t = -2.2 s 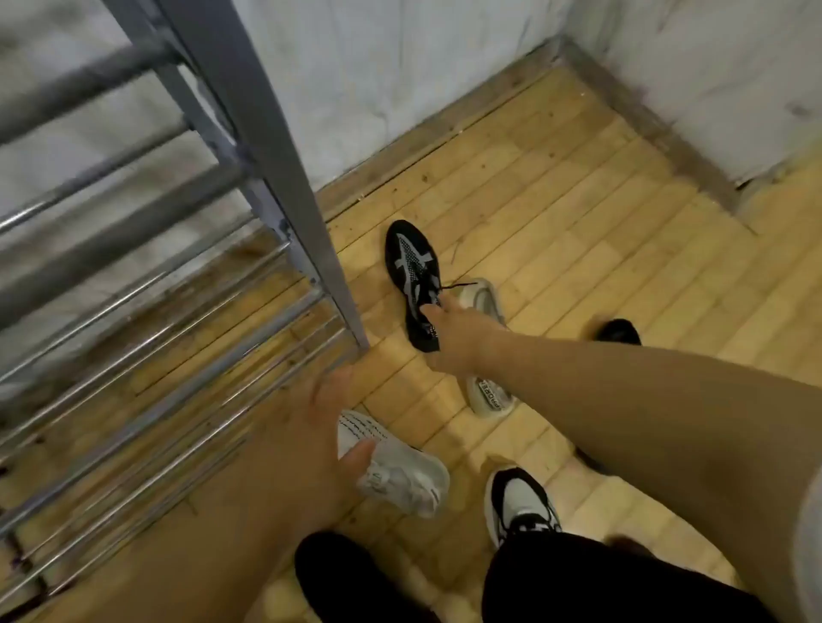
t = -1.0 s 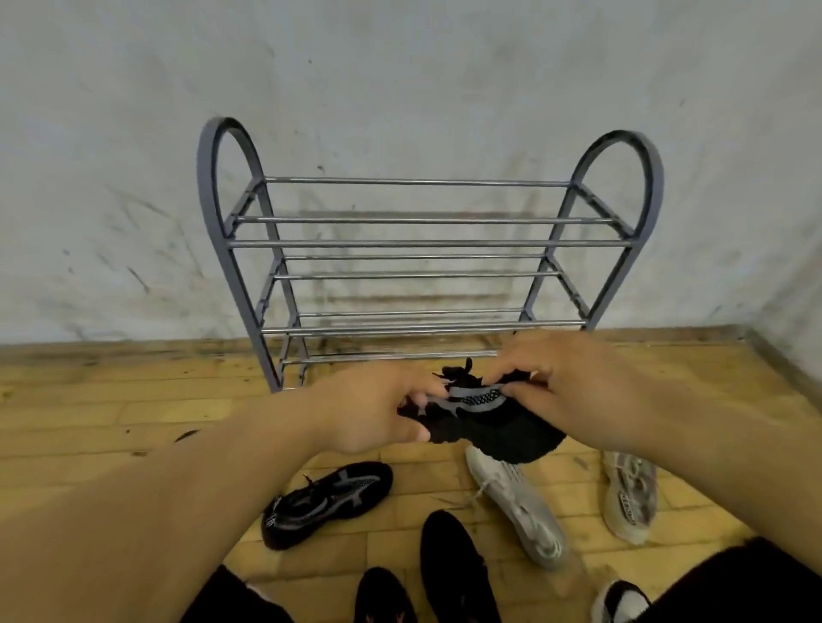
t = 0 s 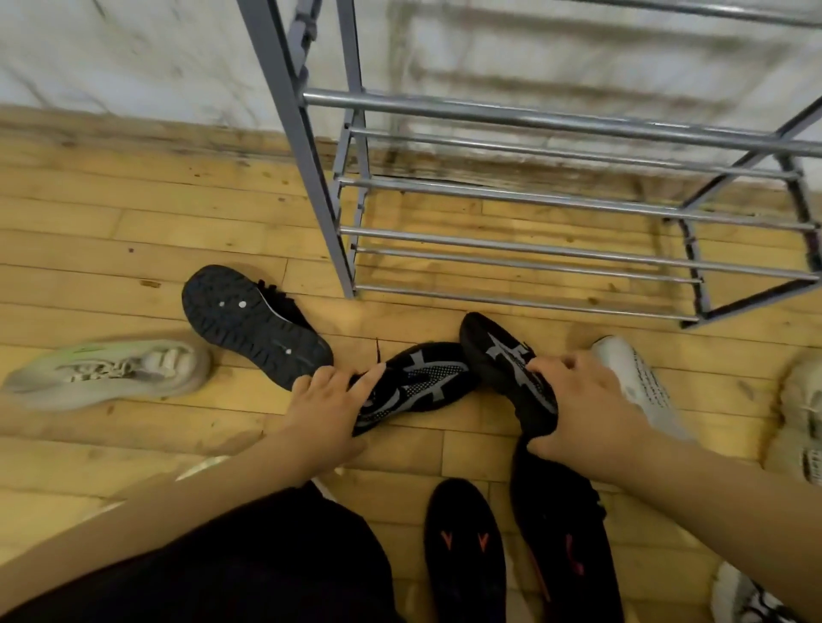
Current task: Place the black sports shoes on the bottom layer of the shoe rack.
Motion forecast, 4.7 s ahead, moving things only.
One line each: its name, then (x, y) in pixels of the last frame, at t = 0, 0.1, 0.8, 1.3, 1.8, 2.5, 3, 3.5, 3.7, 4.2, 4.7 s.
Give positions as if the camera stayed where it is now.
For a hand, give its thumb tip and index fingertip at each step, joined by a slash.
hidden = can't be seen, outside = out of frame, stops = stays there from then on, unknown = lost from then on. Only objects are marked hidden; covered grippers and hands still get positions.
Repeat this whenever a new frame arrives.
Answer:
black sports shoe with gray pattern: (511, 370) (512, 365) (513, 382) outside hidden outside outside hidden outside (742, 411) (496, 265)
black sports shoe with gray pattern: (411, 383) (413, 383) (373, 391) hidden hidden hidden hidden outside (688, 498) (464, 444) (414, 264)
left hand: (376, 438)/(381, 357) (379, 434)/(385, 359) (355, 429)/(362, 340) unknown

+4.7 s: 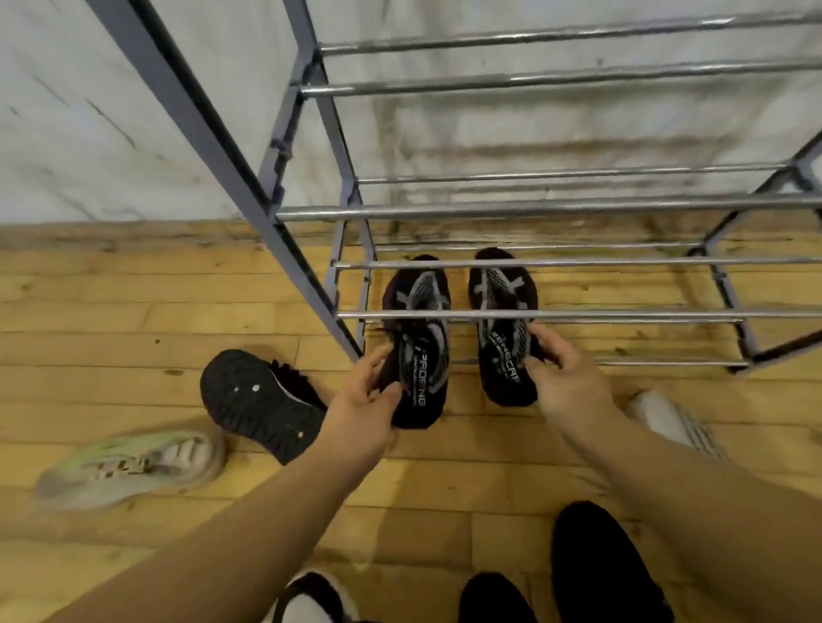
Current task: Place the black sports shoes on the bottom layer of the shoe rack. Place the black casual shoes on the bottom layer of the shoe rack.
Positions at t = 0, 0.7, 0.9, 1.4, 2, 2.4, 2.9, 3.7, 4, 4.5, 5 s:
black sports shoe with gray pattern: (505, 328) (459, 301) (446, 300) (444, 301) (449, 316) stops
black sports shoe with gray pattern: (416, 340) (398, 302) (392, 299) (391, 302) (390, 316) stops
black casual shoe with orange marks: (496, 601) (496, 601) (496, 601) (496, 601) (496, 601) (496, 601) (470, 596) (431, 550) (429, 553) (428, 556) (195, 467)
black shoe with red accents: (606, 568) (606, 568) (606, 568) (606, 568) (606, 568) outside outside (541, 531) (541, 531) (541, 531) hidden
dark sneaker with white midsole: (262, 403) (262, 403) (262, 403) (262, 403) (262, 403) (262, 403) (262, 403) (272, 403) (252, 418) (273, 428) (319, 440)
left hand: (397, 380)/(400, 341) (406, 367)/(379, 330) (397, 362)/(368, 326) (392, 370)/(371, 333) (407, 387)/(372, 336) (496, 615)/(502, 537) (432, 481)/(443, 458) (350, 453)/(325, 416) (279, 465)/(247, 425) (327, 500)/(308, 444) (209, 505)/(113, 389)
right hand: (530, 353)/(528, 321) (456, 371)/(473, 319) (442, 367)/(453, 321) (445, 369)/(455, 323) (469, 405)/(482, 350) (573, 540)/(565, 480) (557, 501)/(542, 465) (397, 546)/(404, 454) (397, 547)/(407, 450) (402, 551)/(406, 450) (214, 473)/(179, 245)

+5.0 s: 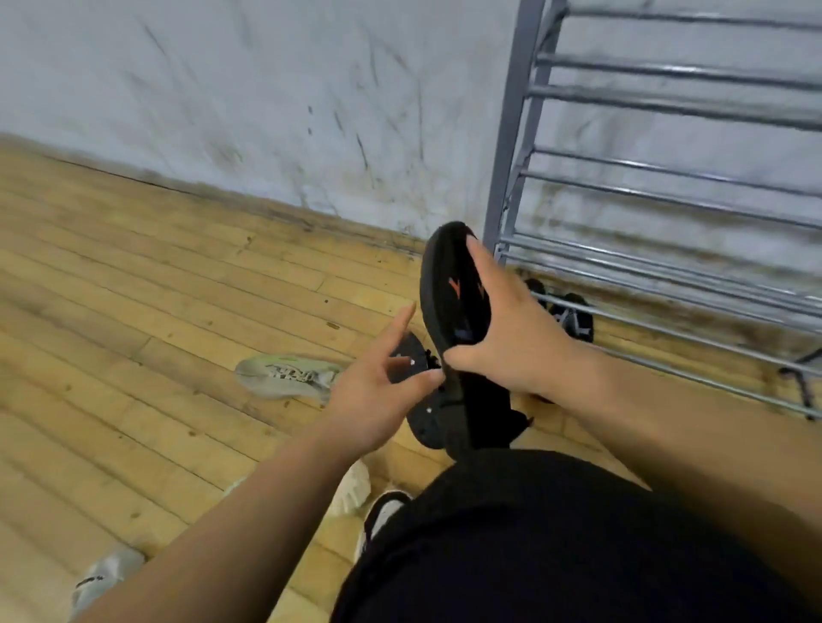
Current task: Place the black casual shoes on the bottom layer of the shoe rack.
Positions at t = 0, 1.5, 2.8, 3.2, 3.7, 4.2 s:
black casual shoe with orange marks: (465, 337) outside hidden hidden hidden hidden
left hand: (442, 368)/(412, 293) outside unknown
right hand: (442, 356)/(471, 232) (25, 618)/(26, 451) unknown

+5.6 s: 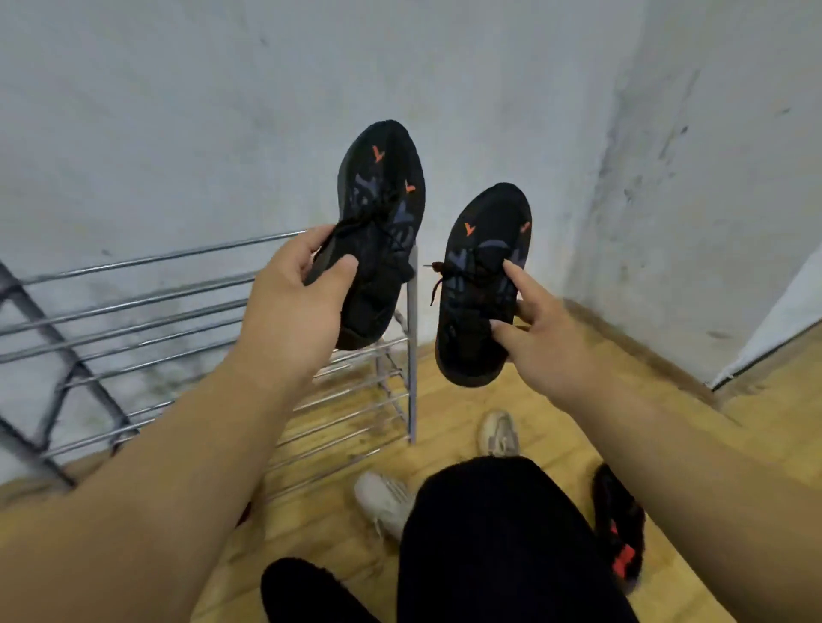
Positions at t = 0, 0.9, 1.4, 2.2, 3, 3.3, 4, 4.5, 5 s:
black casual shoe with orange marks: (374, 234) (54, 260) (227, 233) (363, 284) (377, 422) (405, 473) (332, 423) (340, 406) (341, 407)
black casual shoe with orange marks: (482, 285) (150, 267) (150, 267) (175, 279) (234, 522) (289, 495) (298, 443) (299, 443) (321, 417)
left hand: (350, 254)/(350, 224) (59, 280)/(29, 260) (214, 261)/(200, 229) (184, 278)/(179, 283) (241, 486)/(260, 480) (266, 508)/(282, 489) (317, 487)/(293, 464) (332, 478)/(297, 459) (350, 453)/(323, 432)
right hand: (489, 322)/(501, 261) (227, 250)/(234, 222) (287, 251)/(274, 206) (397, 283)/(388, 240) (398, 388)/(366, 367) (414, 445)/(388, 433) (352, 478)/(363, 430) (359, 447)/(367, 406) (370, 449)/(384, 411)

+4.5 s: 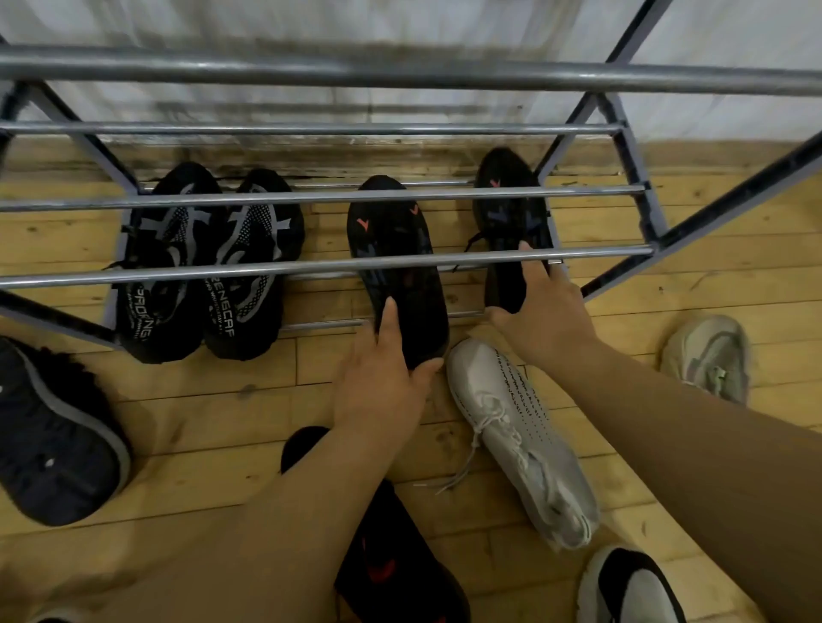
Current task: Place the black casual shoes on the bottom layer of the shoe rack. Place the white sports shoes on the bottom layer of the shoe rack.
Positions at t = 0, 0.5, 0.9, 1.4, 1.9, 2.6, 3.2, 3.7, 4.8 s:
black casual shoe with orange marks: (511, 234) (521, 241) (530, 246) (530, 246) hidden hidden hidden hidden hidden
black casual shoe with orange marks: (397, 271) (447, 234) (449, 259) (449, 259) (449, 259) hidden hidden hidden hidden
white sneaker with black dashes: (521, 441) (521, 441) (507, 426) outside hidden hidden hidden hidden hidden
left hand: (437, 350)/(383, 290) (474, 314)/(436, 257) (415, 410)/(386, 347) outside/(156, 414) unknown
right hand: (489, 306)/(526, 238) (512, 322)/(560, 263) (505, 478)/(518, 385) outside/(227, 392) unknown

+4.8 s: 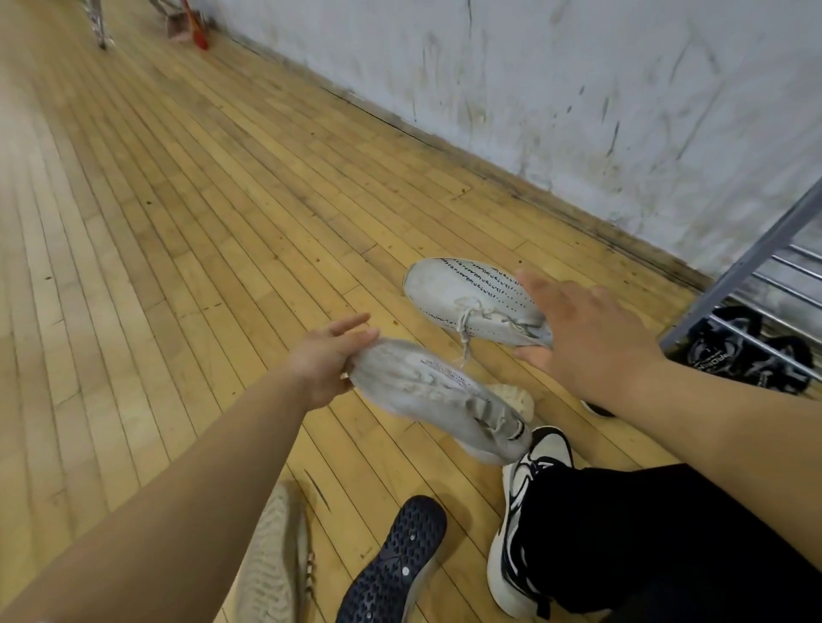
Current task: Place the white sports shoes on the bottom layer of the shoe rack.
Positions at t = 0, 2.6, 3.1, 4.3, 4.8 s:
right hand: (509, 349)/(522, 266) outside outside unknown

